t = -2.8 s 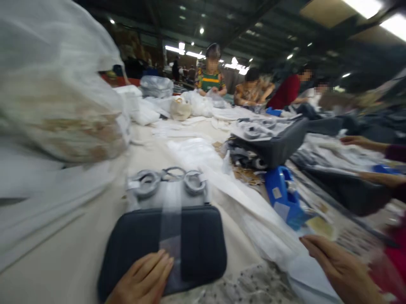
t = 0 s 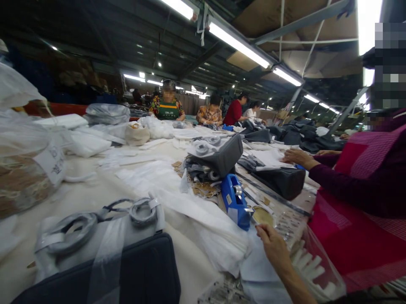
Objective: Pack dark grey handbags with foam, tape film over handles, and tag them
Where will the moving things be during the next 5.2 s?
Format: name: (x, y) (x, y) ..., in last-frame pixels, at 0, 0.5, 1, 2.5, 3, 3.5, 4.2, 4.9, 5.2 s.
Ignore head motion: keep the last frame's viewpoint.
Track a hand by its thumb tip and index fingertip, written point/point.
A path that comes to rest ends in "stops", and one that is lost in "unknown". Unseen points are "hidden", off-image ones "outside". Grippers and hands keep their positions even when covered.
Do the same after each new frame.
dark grey handbag: (101, 266) (101, 266) (101, 266) (86, 292) (91, 289) (106, 286) (111, 285) (107, 280) (105, 278)
piece of clear tape: (252, 220) (197, 254) outside hidden hidden hidden hidden hidden hidden
right hand: (256, 227)/(256, 232) outside (97, 300)/outside (101, 238)/(101, 227) (15, 240)/(39, 230) (50, 224)/(60, 214) (140, 200)/(148, 202) (136, 201)/(143, 203) (137, 200)/(143, 202)

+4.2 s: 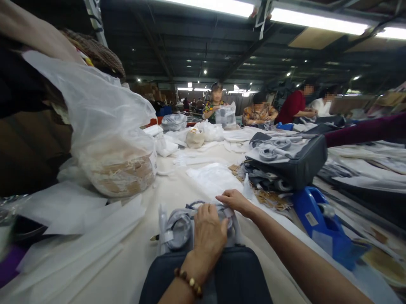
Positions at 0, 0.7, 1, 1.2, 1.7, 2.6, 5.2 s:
dark grey handbag: (204, 269) (195, 264) (193, 263) (194, 260) (192, 261) (191, 261) (193, 273)
left hand: (223, 219)/(217, 211) (234, 210)/(219, 207) (234, 218)/(222, 209) (238, 228)/(235, 214) (233, 227)/(236, 220) (231, 231)/(238, 227) unknown
right hand: (216, 200)/(220, 202) (214, 200)/(218, 202) (214, 199)/(217, 202) (214, 198)/(218, 204) (212, 201)/(215, 204) (211, 197)/(214, 200) (269, 200)/(272, 197)

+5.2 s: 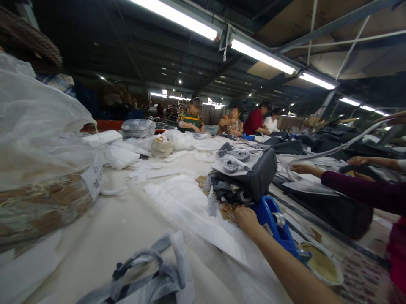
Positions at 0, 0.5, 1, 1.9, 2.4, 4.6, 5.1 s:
dark grey handbag: (143, 287) (143, 287) (143, 287) (143, 287) (143, 287) hidden outside
brown paper hang tag: hidden (257, 213) (280, 275) outside outside hidden hidden
right hand: (231, 214)/(234, 209) (259, 215)/(260, 219) (281, 272)/(274, 265) outside outside (182, 220)/(190, 232) (152, 246)/(159, 251)

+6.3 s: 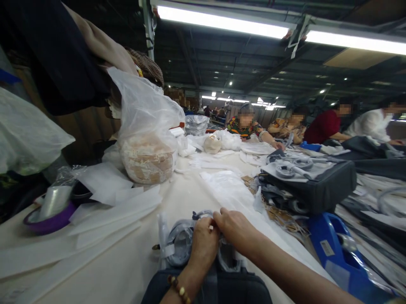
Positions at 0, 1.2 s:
dark grey handbag: (204, 277) (205, 262)
left hand: (218, 224)/(221, 228) (226, 256)/(235, 231)
right hand: (224, 223)/(217, 224) (225, 225)/(223, 217)

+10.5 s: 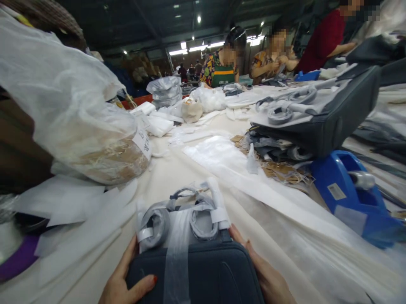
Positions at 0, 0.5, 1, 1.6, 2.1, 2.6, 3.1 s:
dark grey handbag: (187, 258) (195, 258) (196, 223) stops
white foam strip: (89, 245) (89, 245) (89, 245) (96, 235) (101, 249) outside (110, 279)
left hand: (150, 264)/(136, 235) (159, 279)/(143, 252) (184, 248)/(195, 233) (94, 237)/(97, 222) (87, 229)/(86, 243) (22, 272)/(28, 251) (106, 254)/(107, 235)
right hand: (246, 245)/(227, 229) (240, 252)/(238, 226) (122, 269)/(86, 249) (122, 261)/(133, 268) (128, 261)/(135, 266) (128, 259)/(135, 271) (133, 259)/(138, 269)

